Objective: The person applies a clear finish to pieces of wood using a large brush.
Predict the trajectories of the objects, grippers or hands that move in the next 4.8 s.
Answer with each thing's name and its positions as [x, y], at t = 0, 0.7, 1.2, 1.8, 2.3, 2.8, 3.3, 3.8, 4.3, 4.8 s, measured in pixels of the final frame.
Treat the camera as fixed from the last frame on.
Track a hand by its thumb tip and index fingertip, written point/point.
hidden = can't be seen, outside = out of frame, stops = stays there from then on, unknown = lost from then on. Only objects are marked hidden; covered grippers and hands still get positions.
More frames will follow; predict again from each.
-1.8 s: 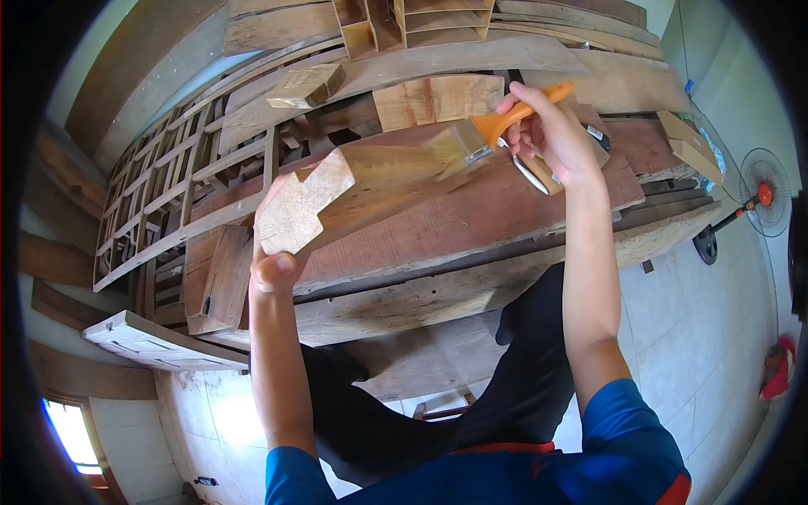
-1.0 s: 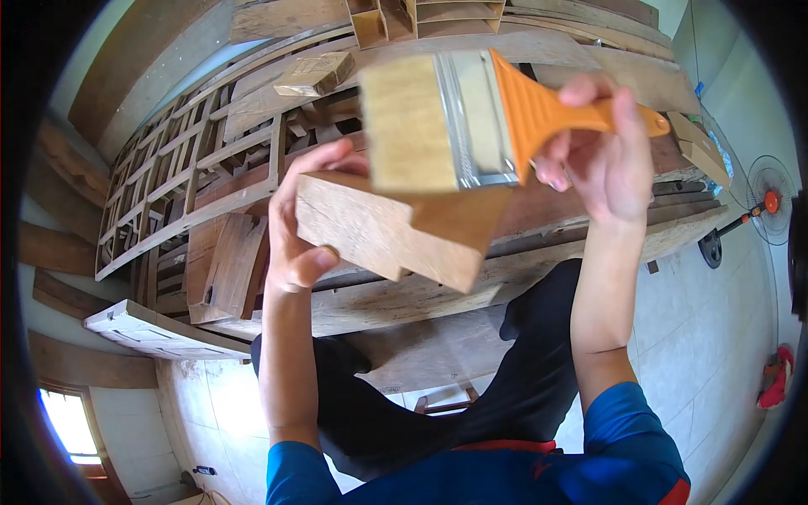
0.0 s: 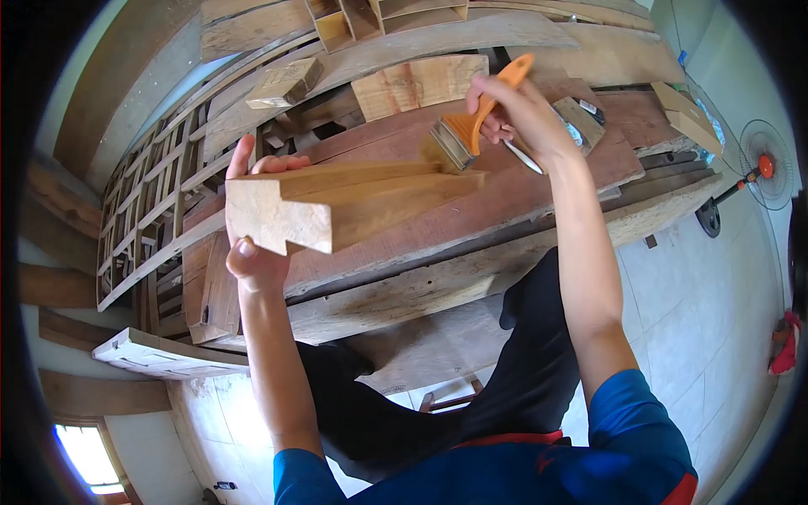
notched wooden plank: [347, 199] [323, 148] [327, 145] [281, 193] [341, 221] [266, 225] [330, 199] [296, 189] [323, 164] [334, 153]
large paintbrush with orange handle: [470, 129] [442, 96] [460, 108] [301, 238] [482, 181] [302, 233] [486, 155] [325, 150] [464, 120] [447, 97]
left hand: [246, 245]/[251, 137] [230, 204]/[222, 149] [200, 198]/[228, 151] [178, 252]/[218, 176] [191, 230]/[222, 170] [189, 233]/[221, 176] [196, 232]/[221, 184] [192, 209]/[215, 173] [203, 216]/[215, 167] [247, 210]/[238, 163]
right hand: [480, 81]/[475, 114] [477, 68]/[455, 85] [476, 73]/[465, 95] [340, 222]/[316, 226] [472, 158]/[481, 169] [348, 215]/[321, 222] [481, 126]/[487, 138] [373, 162]/[340, 140] [488, 100]/[476, 104] [484, 78]/[461, 80]

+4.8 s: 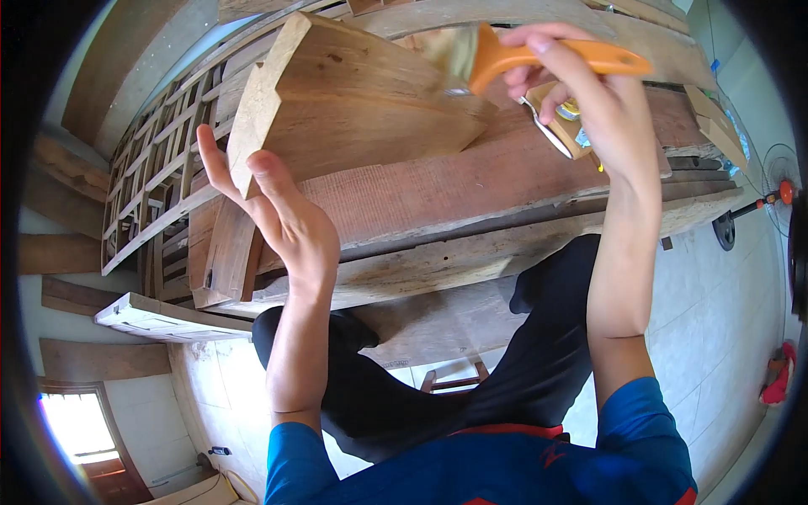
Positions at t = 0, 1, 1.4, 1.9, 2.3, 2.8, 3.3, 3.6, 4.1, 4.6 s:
notched wooden plank: [360, 107] [337, 112] [313, 144] [334, 110] [318, 110] [309, 143] [355, 133] [385, 124] [352, 107] [384, 113]
large paintbrush with orange handle: [496, 58] [461, 82] [365, 94] [482, 111] [401, 87] [390, 66] [553, 101] [456, 214] [438, 224] [442, 243]
left hand: [254, 165]/[249, 115] [269, 136]/[208, 127] [253, 146]/[194, 137] [221, 142]/[200, 135] [244, 146]/[207, 128] [359, 160]/[208, 130] [423, 191]/[256, 126] [439, 207]/[287, 126] [415, 187]/[257, 125] [431, 205]/[299, 128]
right hand: [542, 43]/[511, 43] [477, 70]/[467, 72] [436, 128]/[391, 96] [487, 110]/[483, 109] [438, 94]/[410, 80] [440, 180]/[426, 89] [720, 281]/[623, 126] [598, 275]/[541, 157] [635, 228]/[542, 146] [569, 315]/[519, 255]

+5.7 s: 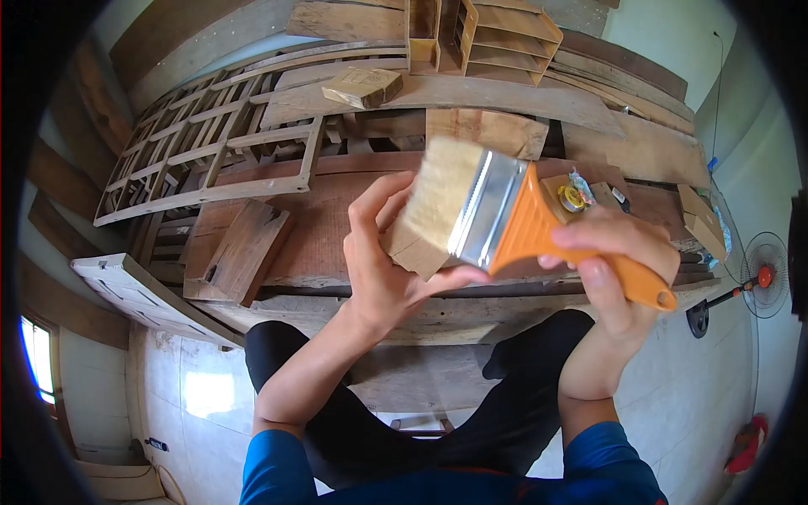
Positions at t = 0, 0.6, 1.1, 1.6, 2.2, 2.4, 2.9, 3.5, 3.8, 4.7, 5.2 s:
notched wooden plank: [436, 221] [434, 196] [431, 158] [396, 142] [392, 142] [397, 143] [399, 144] [405, 150] [407, 153] [401, 153] [409, 159]
large paintbrush with orange handle: [528, 222] [554, 169] [510, 192] [469, 183] [475, 168] [476, 175] [477, 174] [480, 186] [480, 181] [469, 186] [493, 192]
left hand: [479, 263]/[401, 172] [461, 230]/[335, 145] [444, 234]/[319, 139] [365, 170]/[315, 128] [351, 178]/[339, 124] [363, 179]/[339, 128] [385, 174]/[330, 126] [385, 168]/[320, 129] [377, 166]/[318, 130] [358, 160]/[306, 132] [348, 156]/[303, 127]
right hand: [574, 270]/[562, 237] [587, 233]/[573, 199] [547, 197]/[529, 191] [507, 208]/[489, 187] [518, 193]/[497, 171] [520, 196]/[501, 173] [518, 195]/[498, 172] [506, 201]/[490, 185] [505, 192]/[489, 174] [495, 196]/[475, 187] [495, 189]/[492, 192]

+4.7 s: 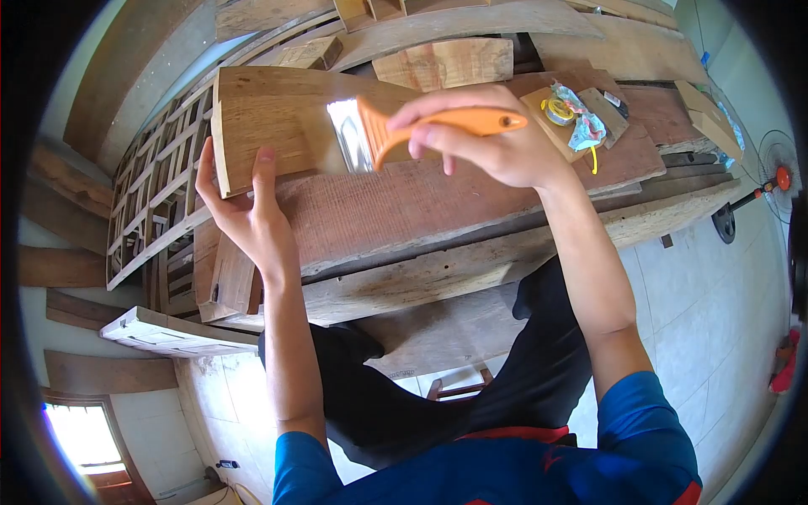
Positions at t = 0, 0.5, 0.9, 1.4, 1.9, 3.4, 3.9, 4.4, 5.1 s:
notched wooden plank: [316, 121] [330, 123] [327, 126] [335, 128] [327, 146] [326, 155] [340, 129] [330, 140] [367, 147]
large paintbrush with orange handle: [389, 131] [457, 125] [410, 115] [462, 132] [376, 98] [390, 92] [488, 112] [429, 66] [518, 111]
left hand: [267, 150]/[216, 143] [258, 149]/[212, 140] [261, 155]/[213, 142] [258, 155]/[213, 144] [267, 163]/[219, 142] [286, 193]/[223, 151] [271, 177]/[218, 139] [307, 193]/[225, 127] [262, 210]/[222, 126]
right hand: [424, 132]/[399, 129] [457, 121]/[457, 125] [434, 116]/[421, 119] [456, 131]/[459, 133] [422, 116]/[391, 103] [449, 112]/[420, 72] [486, 106]/[487, 111] [501, 83]/[460, 60] [514, 92]/[516, 107]

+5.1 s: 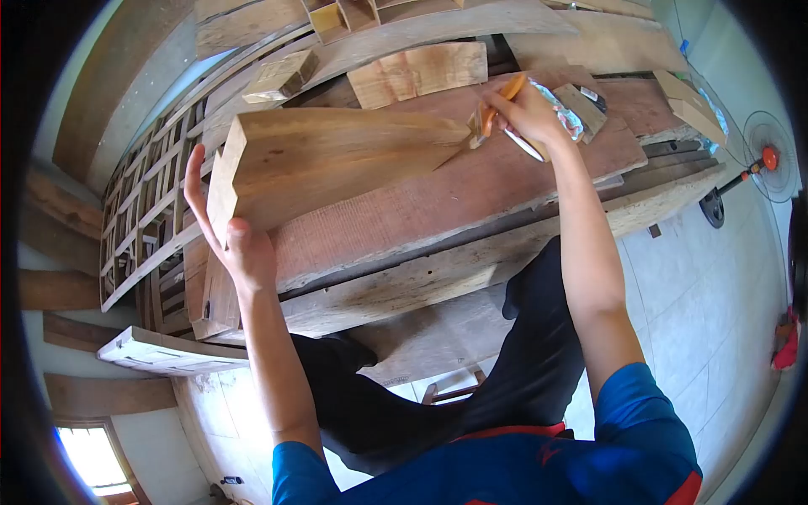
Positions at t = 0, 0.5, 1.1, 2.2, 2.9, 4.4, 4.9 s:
notched wooden plank: [335, 162] [295, 202] [353, 228] [368, 228] [336, 248] [360, 234] [350, 244]
large paintbrush with orange handle: [490, 114] [435, 121] [478, 143] [483, 142] [374, 210] [466, 151] [438, 159]
left hand: [238, 229]/[200, 149] [266, 264]/[206, 150] [276, 324]/[239, 133] [285, 322]/[242, 133] [278, 278]/[238, 143] [285, 322]/[246, 134] [287, 322]/[245, 134]
right hand: [485, 95]/[488, 109] [566, 55]/[478, 74] [468, 109]/[474, 127] [467, 115]/[470, 128] [472, 103]/[401, 162] [444, 122]/[457, 138] [415, 112]/[413, 138]

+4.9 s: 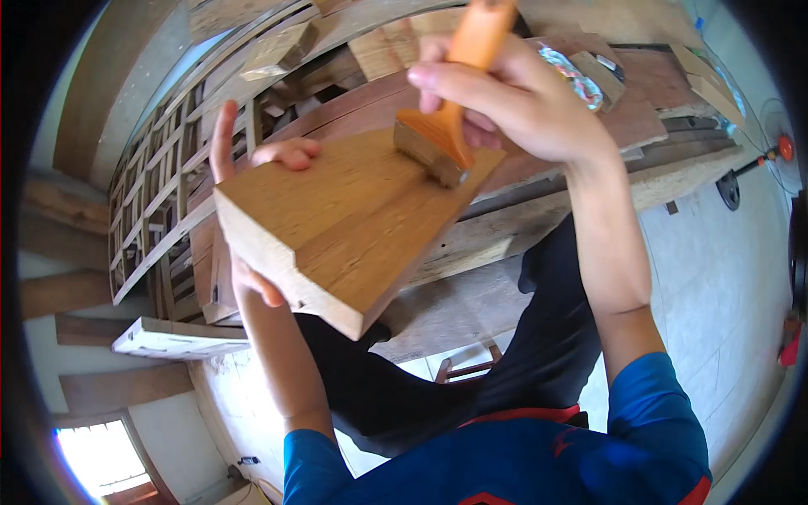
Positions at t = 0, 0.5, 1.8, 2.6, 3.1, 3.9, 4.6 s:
notched wooden plank: [351, 221] [353, 221] [363, 207] [321, 217] [290, 170] [328, 129] [289, 125]
large paintbrush with orange handle: [448, 120] [462, 113] [505, 113] [442, 122] [348, 98] [450, 68] [326, 69]
left hand: [283, 312]/[231, 109] [280, 318]/[231, 112] [276, 312]/[232, 108] [262, 300]/[224, 112] [202, 206]/[226, 136] [194, 204]/[219, 140] [215, 162]/[221, 142]
right hand: [418, 64]/[418, 97] [453, 62]/[456, 89] [495, 86]/[500, 99] [453, 41]/[451, 75] [437, 23]/[375, 27] [461, 36]/[456, 53] [378, 76]/[340, 53]

